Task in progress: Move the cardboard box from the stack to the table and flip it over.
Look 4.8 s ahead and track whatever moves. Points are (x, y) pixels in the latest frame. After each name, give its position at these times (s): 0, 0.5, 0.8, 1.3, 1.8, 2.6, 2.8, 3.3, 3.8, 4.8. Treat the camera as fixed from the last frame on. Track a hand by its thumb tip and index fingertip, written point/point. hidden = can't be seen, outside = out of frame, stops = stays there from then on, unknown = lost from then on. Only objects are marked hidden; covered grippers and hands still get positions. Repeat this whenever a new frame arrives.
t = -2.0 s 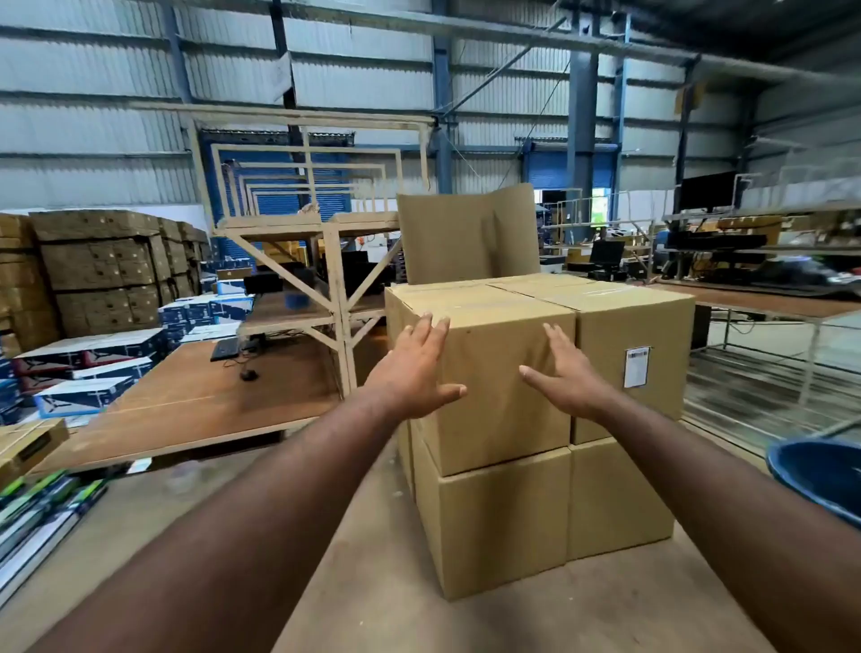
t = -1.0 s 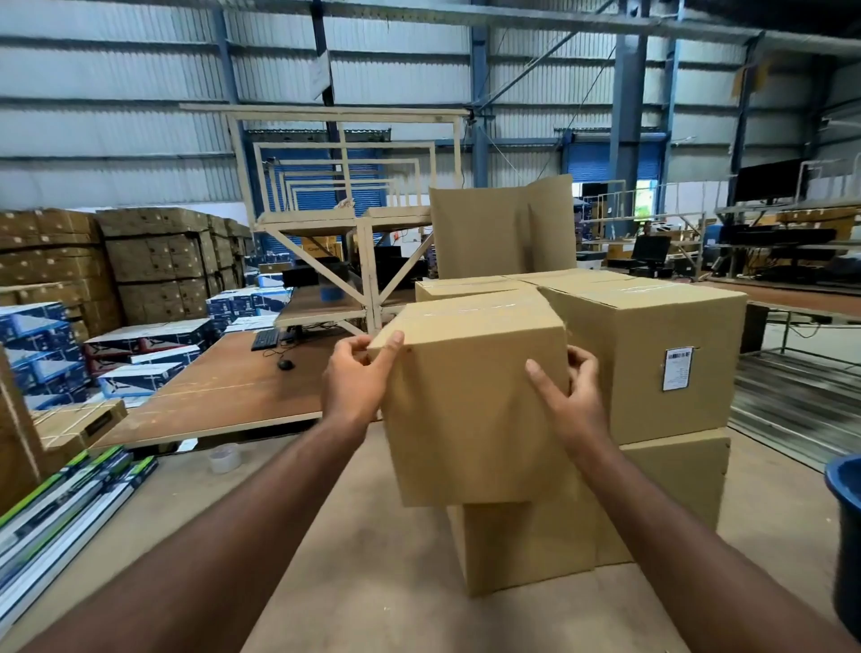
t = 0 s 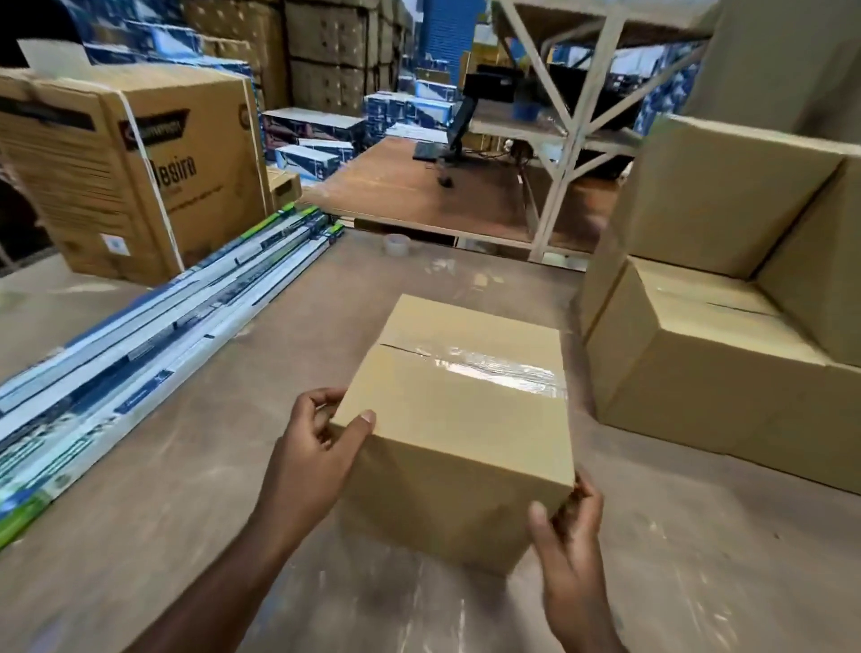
small taped cardboard box: (457, 424) (499, 420) (494, 417) (490, 413) (510, 419) (458, 386) (464, 403) (528, 406) (496, 405) (494, 394)
left hand: (364, 413)/(346, 396) (397, 396)/(411, 393) (385, 421)/(401, 442) (431, 399)/(388, 352) (457, 410)/(420, 356) (358, 390)/(358, 384) (376, 386)/(368, 354) (407, 438)/(410, 458) (421, 390)/(419, 373) (407, 400)/(408, 372)
right hand: (529, 498)/(561, 459) (625, 456)/(633, 423) (606, 444)/(607, 413) (611, 461)/(565, 452) (617, 446)/(599, 441) (576, 475)/(564, 462) (563, 441)/(544, 428) (665, 462)/(649, 443) (598, 468)/(574, 454) (583, 443)/(587, 423)

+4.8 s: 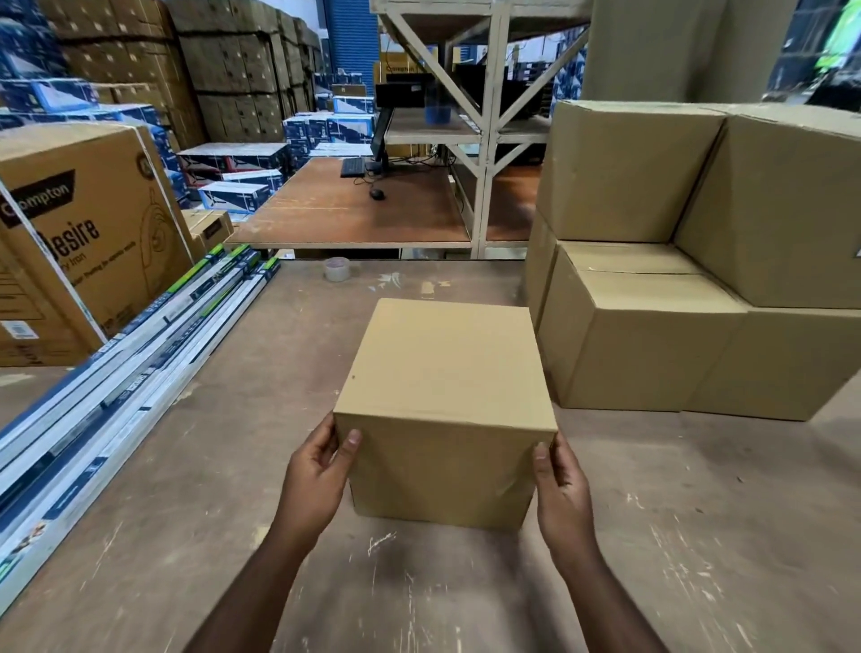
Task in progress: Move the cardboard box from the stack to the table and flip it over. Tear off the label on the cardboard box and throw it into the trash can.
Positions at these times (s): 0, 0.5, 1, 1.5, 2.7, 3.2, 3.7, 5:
small taped cardboard box: (445, 411) (450, 403) (447, 392) (442, 405) (449, 446) (440, 448) stops
white barcode label with blue back: hidden hidden hidden (445, 468) (445, 468) (444, 379) stops
left hand: (356, 437)/(353, 407) (366, 494)/(368, 474) (351, 465)/(343, 438) (356, 417)/(351, 396) (373, 413)/(363, 407) (446, 392)/(427, 356) (450, 391)/(429, 350) (448, 382)/(433, 358)
right hand: (538, 442)/(542, 419) (514, 481)/(509, 468) (533, 469)/(549, 452) (526, 442)/(525, 428) (514, 385)/(528, 369) (456, 362)/(461, 354) (461, 353)/(461, 355) (465, 357)/(463, 358)

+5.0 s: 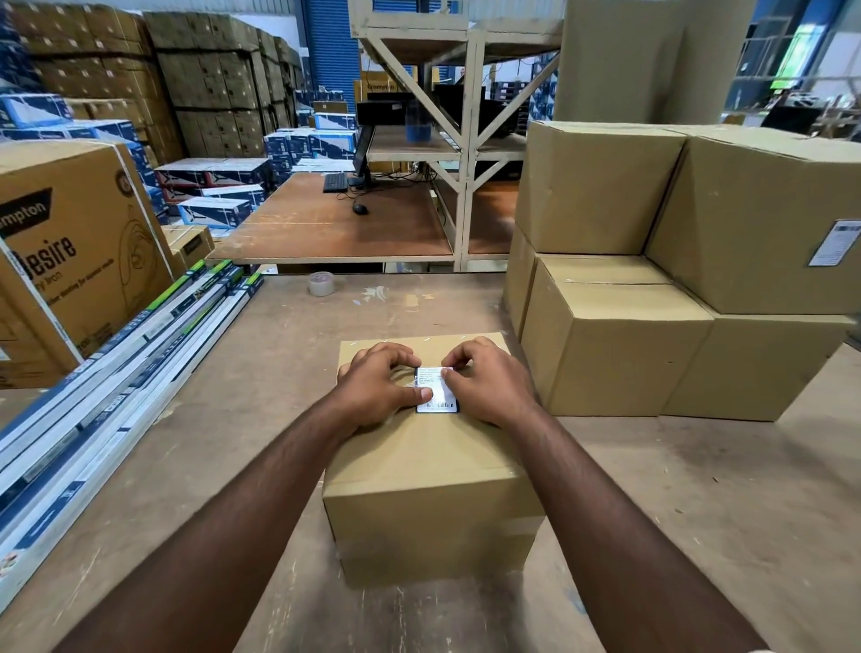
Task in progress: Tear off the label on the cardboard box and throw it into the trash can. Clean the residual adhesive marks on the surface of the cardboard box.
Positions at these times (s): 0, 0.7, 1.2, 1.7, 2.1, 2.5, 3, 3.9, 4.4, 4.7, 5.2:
white barcode label with blue back: (435, 389) (437, 383) (476, 335) (463, 346) (475, 335) (541, 437) (777, 513) outside hidden hidden hidden
left hand: (434, 393)/(419, 370) (418, 367)/(423, 358) (434, 378)/(423, 364) (420, 369)/(426, 372) (430, 355)/(436, 352) (545, 412)/(551, 399) (769, 491)/(770, 478) outside outside (709, 420)/(699, 396) (418, 439)/(381, 401)
right hand: (450, 369)/(449, 370) (444, 361)/(448, 363) (499, 328)/(502, 330) (486, 334)/(489, 338) (512, 339)/(515, 337) (599, 447)/(601, 442) (852, 535)/(849, 517) outside outside (743, 444)/(727, 427) (441, 445)/(444, 403)

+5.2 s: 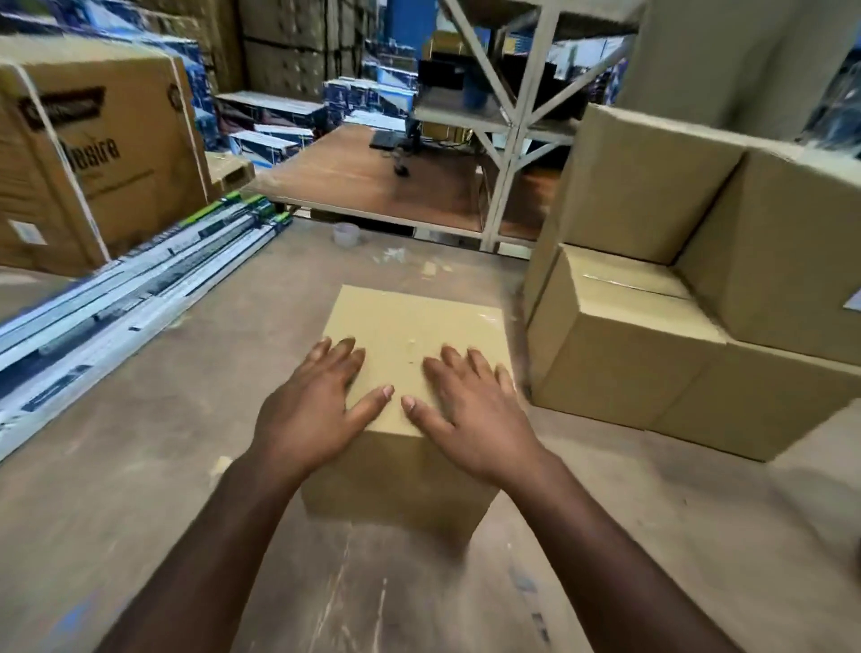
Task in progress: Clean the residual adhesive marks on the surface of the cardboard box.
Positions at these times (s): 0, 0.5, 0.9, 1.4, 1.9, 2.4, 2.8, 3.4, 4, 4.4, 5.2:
left hand: (390, 385)/(365, 345) (390, 433)/(370, 380) (434, 437)/(405, 346) (430, 430)/(405, 339) (427, 430)/(403, 340) (428, 429)/(404, 340) (430, 428)/(392, 328) (428, 431)/(396, 340) (422, 436)/(397, 332) (351, 378)/(380, 333) (367, 371)/(378, 337)
right hand: (410, 395)/(424, 360) (412, 418)/(441, 377) (404, 392)/(421, 352) (418, 372)/(424, 357) (417, 376)/(425, 359) (404, 391)/(428, 360) (411, 381)/(415, 354) (435, 419)/(411, 396) (483, 368)/(488, 339) (448, 371)/(465, 334) (392, 390)/(397, 354)

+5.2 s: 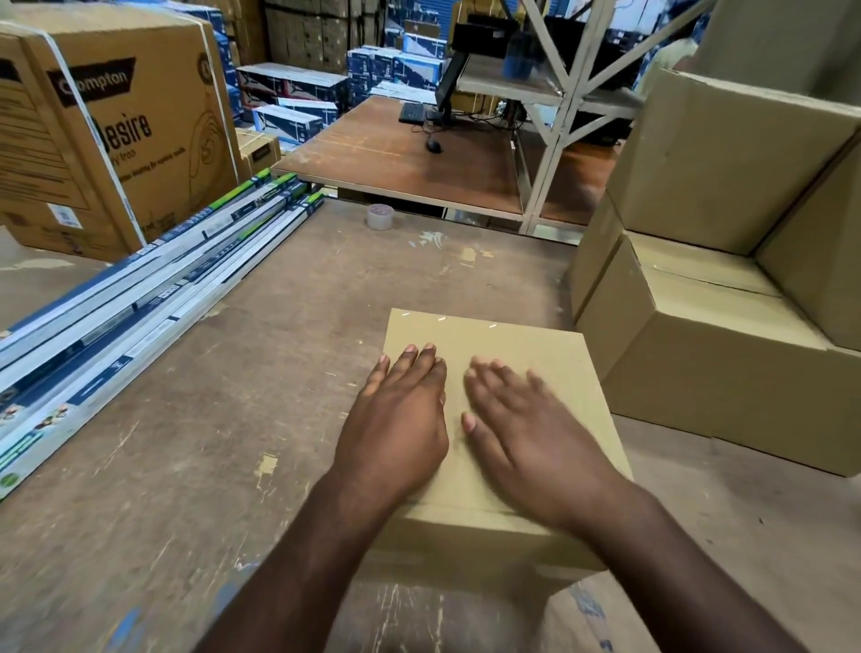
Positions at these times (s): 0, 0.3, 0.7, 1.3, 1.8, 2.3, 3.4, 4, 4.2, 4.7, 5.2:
small taped cardboard box: (487, 454) (487, 454) (487, 454) (487, 454) (487, 454) (487, 454) (487, 454) (487, 454) (487, 454) (486, 463) (451, 439)
left hand: (435, 383)/(443, 342) (431, 388)/(444, 342) (434, 388)/(443, 342) (402, 384)/(439, 345) (407, 389)/(436, 344) (413, 389)/(441, 345) (407, 388)/(435, 350) (407, 390)/(436, 355) (416, 389)/(435, 357) (372, 347)/(392, 390) (324, 488)/(356, 464)
right hand: (471, 410)/(467, 363) (506, 405)/(494, 361) (455, 442)/(451, 379) (525, 373)/(533, 332) (480, 428)/(489, 369) (470, 429)/(487, 387) (446, 448)/(456, 376) (448, 475)/(435, 407) (571, 411)/(578, 360) (606, 422)/(600, 381) (591, 475)/(544, 462)

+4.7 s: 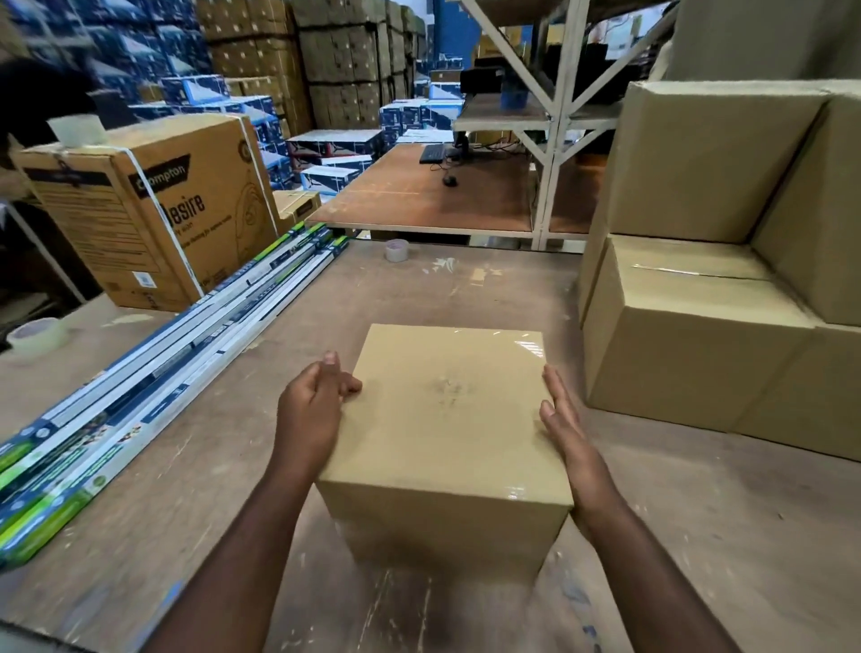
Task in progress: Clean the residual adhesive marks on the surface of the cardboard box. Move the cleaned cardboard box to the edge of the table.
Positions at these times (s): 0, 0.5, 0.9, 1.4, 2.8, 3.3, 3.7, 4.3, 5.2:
small taped cardboard box: (448, 448) (431, 434) (392, 350) (429, 355) (380, 282) (379, 275) (374, 268) stops
left hand: (331, 350)/(354, 385) (312, 470)/(341, 453) (271, 400)/(286, 405) (303, 359)/(310, 353) (322, 276)/(316, 241) (320, 273)/(313, 230) (382, 300)/(383, 287) (730, 306)/(723, 282) outside
right hand: (536, 402)/(541, 368) (535, 453)/(504, 447) (464, 390)/(468, 371) (481, 401)/(506, 395) (396, 285)/(408, 263) (390, 278)/(408, 252) (404, 350)/(439, 305) (808, 362)/outside outside

